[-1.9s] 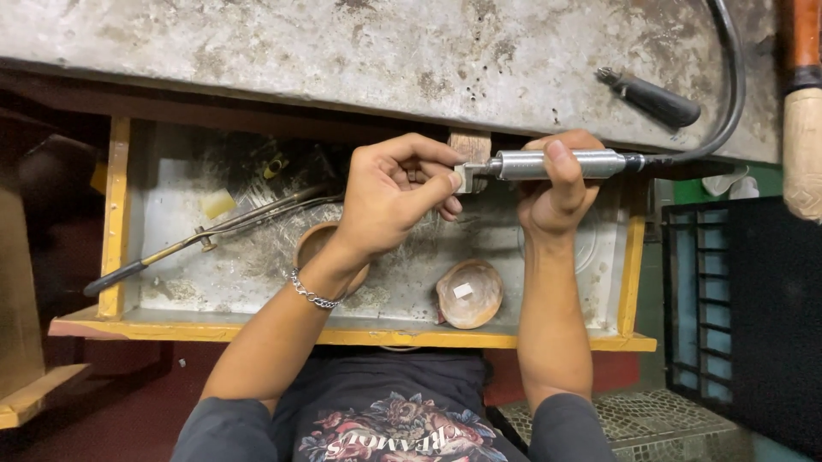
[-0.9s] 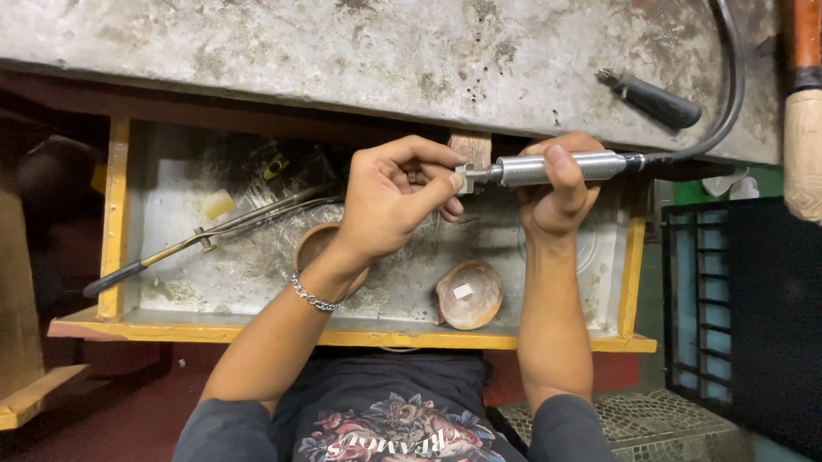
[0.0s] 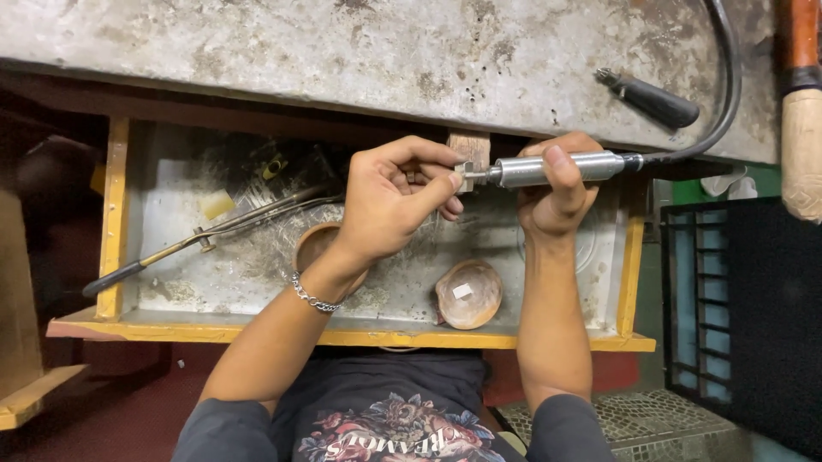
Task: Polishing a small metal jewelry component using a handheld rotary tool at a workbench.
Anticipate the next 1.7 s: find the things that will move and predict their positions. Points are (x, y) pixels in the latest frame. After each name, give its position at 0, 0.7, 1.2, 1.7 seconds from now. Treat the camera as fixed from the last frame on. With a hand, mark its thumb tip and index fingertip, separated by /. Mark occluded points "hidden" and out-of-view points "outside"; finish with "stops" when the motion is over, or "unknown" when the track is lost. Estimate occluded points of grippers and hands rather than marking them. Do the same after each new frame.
silver flex-shaft rotary tool handpiece: (559, 168) (601, 177) (583, 170) (572, 169)
right hand: (548, 155)/(540, 159) (627, 163)/(579, 163) (583, 178)/(564, 144) (564, 159)/(552, 155)

